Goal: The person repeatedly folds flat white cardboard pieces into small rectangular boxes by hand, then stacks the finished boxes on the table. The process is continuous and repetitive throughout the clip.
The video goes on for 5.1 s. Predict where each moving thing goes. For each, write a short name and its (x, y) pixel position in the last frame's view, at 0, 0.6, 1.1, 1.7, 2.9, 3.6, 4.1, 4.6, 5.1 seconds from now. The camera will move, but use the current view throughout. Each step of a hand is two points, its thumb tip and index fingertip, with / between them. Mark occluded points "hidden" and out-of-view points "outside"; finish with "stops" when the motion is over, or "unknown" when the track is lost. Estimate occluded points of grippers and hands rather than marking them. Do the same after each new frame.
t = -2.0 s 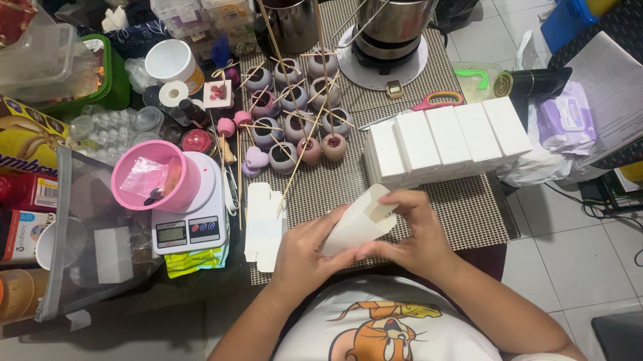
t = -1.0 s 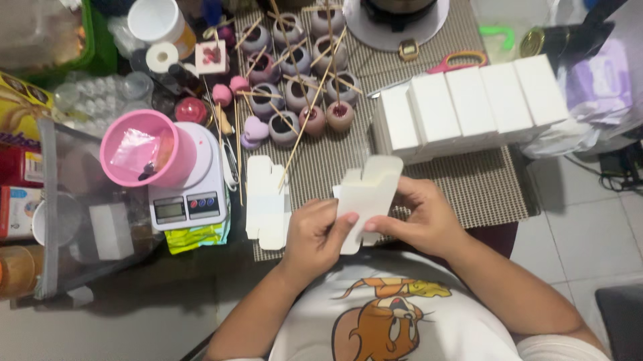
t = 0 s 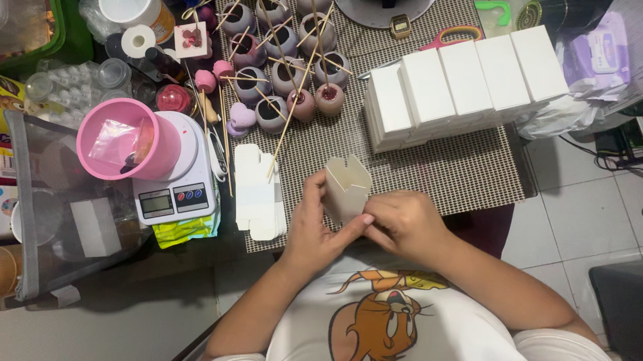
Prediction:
small white cardboard box: (347, 191) (362, 201) (367, 204) (357, 210) (356, 214) (367, 233) (364, 235) (360, 209) (359, 224)
left hand: (369, 218)/(336, 170) (373, 228)/(359, 183) (354, 222)/(352, 192) (366, 242)/(359, 185) (375, 240)/(369, 198) (372, 240)/(345, 180) (362, 215)/(362, 194) (357, 218)/(355, 205) (380, 256)/(375, 196)
right hand: (358, 224)/(372, 219) (383, 216)/(378, 210) (375, 215)/(384, 209) (379, 225)/(381, 219) (374, 223)/(365, 211) (374, 215)/(387, 205) (369, 217)/(376, 196) (369, 209)/(366, 198) (372, 225)/(374, 209)

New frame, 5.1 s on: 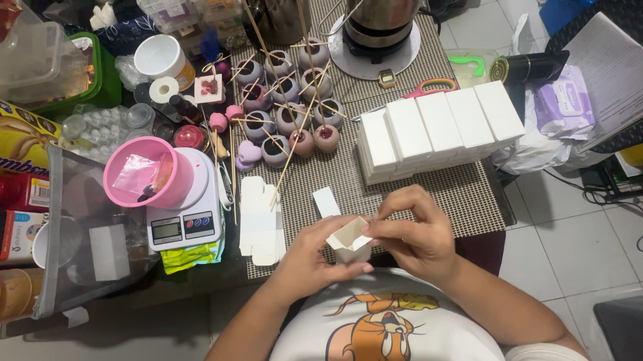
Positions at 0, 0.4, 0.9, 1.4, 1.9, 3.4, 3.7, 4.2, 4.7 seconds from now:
small white cardboard box: (351, 242) (318, 230) (350, 235) (348, 226) (353, 235) (372, 250) (364, 251) (369, 234) (364, 232)
left hand: (371, 273)/(366, 215) (346, 267)/(311, 211) (359, 269)/(313, 202) (367, 250)/(348, 204) (341, 243)/(352, 209) (359, 246)/(348, 193) (358, 231)/(359, 215) (366, 262)/(329, 199) (357, 252)/(354, 212)
right hand: (363, 242)/(363, 226) (358, 260)/(362, 216) (380, 257)/(371, 213) (365, 248)/(364, 237) (372, 232)/(370, 219) (377, 224)/(388, 206) (368, 230)/(377, 214) (382, 244)/(390, 237) (372, 263)/(385, 208)

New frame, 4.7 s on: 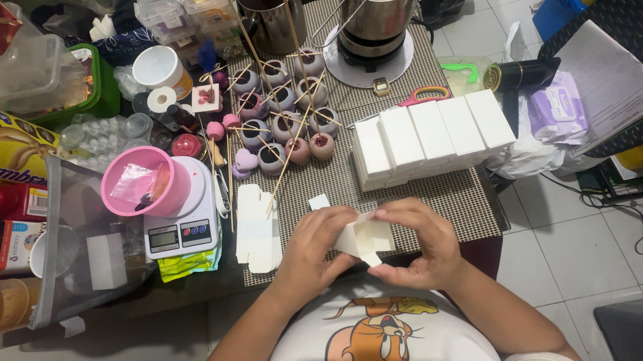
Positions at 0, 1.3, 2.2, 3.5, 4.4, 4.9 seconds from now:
small white cardboard box: (362, 239) (355, 249) (354, 259) (358, 254) (343, 231) (357, 228)
left hand: (355, 258)/(351, 218) (362, 271)/(366, 222) (366, 282)/(368, 240) (367, 273)/(367, 234) (365, 256)/(356, 212) (361, 249)/(355, 206)
right hand: (370, 269)/(382, 215) (389, 257)/(377, 249) (380, 271)/(377, 260) (369, 258)/(373, 236) (365, 256)/(358, 209) (372, 244)/(375, 242)

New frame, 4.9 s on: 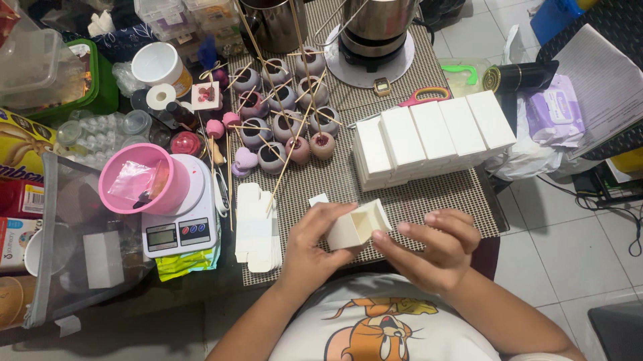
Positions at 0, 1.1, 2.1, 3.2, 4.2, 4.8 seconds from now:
small white cardboard box: (357, 227) (357, 229) (353, 242) (357, 240) (368, 157) (378, 147)
left hand: (360, 247)/(355, 204) (356, 252)/(355, 204) (357, 258)/(362, 225) (366, 263)/(367, 218) (373, 196)/(355, 122) (385, 185)/(368, 114)
right hand: (372, 242)/(375, 241) (385, 235)/(390, 218) (380, 249)/(375, 245) (378, 248)/(378, 238) (562, 152)/(548, 104) (527, 143)/(498, 107)

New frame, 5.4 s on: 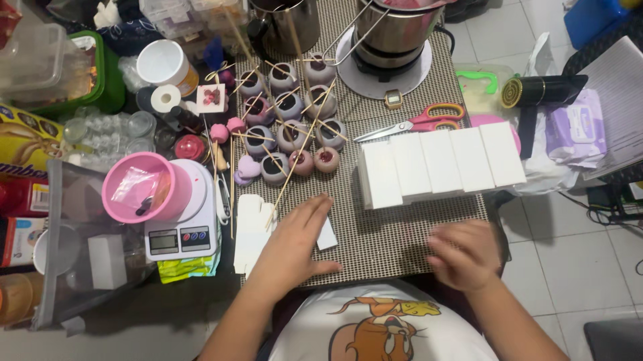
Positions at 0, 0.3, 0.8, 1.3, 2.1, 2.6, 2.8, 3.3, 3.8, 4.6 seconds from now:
small white cardboard box: (382, 174) (382, 174) (382, 174) (384, 180) (342, 277) (334, 250) (335, 251) (337, 248) (342, 247) (335, 253)
left hand: (338, 271)/(330, 199) (325, 257)/(329, 210) (329, 264)/(320, 209) (324, 255)/(318, 216) (352, 284)/(365, 275) (345, 275)/(333, 224) (343, 269)/(336, 228) (332, 261)/(336, 237) (331, 261)/(336, 236) (332, 275)/(319, 238)
right hand: (427, 253)/(433, 239) (356, 272)/(338, 249) (383, 262)/(373, 242) (380, 223)/(363, 143) (357, 323)/(321, 241) (349, 272)/(348, 234) (357, 274)/(352, 226) (359, 258)/(351, 227) (372, 249)/(354, 219) (381, 244)/(369, 232)

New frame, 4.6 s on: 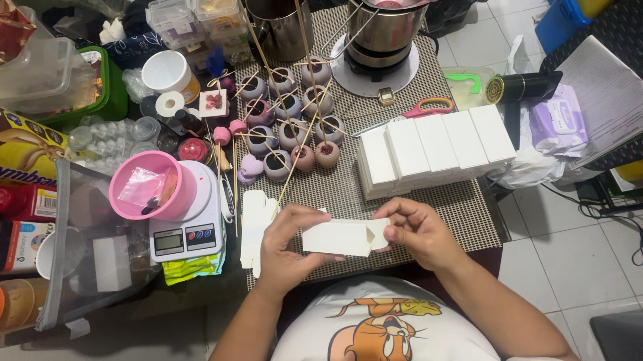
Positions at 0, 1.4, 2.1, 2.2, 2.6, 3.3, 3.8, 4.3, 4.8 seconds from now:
small white cardboard box: (342, 238) (333, 228) (341, 232) (341, 232) (343, 232) (345, 235) (353, 242) (353, 235) (356, 233)
left hand: (341, 256)/(327, 219) (337, 255)/(317, 211) (350, 244)/(351, 214) (350, 244)/(351, 215) (349, 240)/(353, 215) (341, 246)/(345, 215) (346, 248)/(352, 222) (346, 246)/(347, 215) (352, 255)/(344, 225)
right hand: (386, 227)/(373, 218) (366, 246)/(374, 228) (361, 245)/(358, 213) (361, 245)/(358, 214) (373, 233)/(356, 209) (378, 233)/(368, 214) (379, 235)/(370, 227) (366, 254)/(370, 243) (374, 260)/(386, 238)

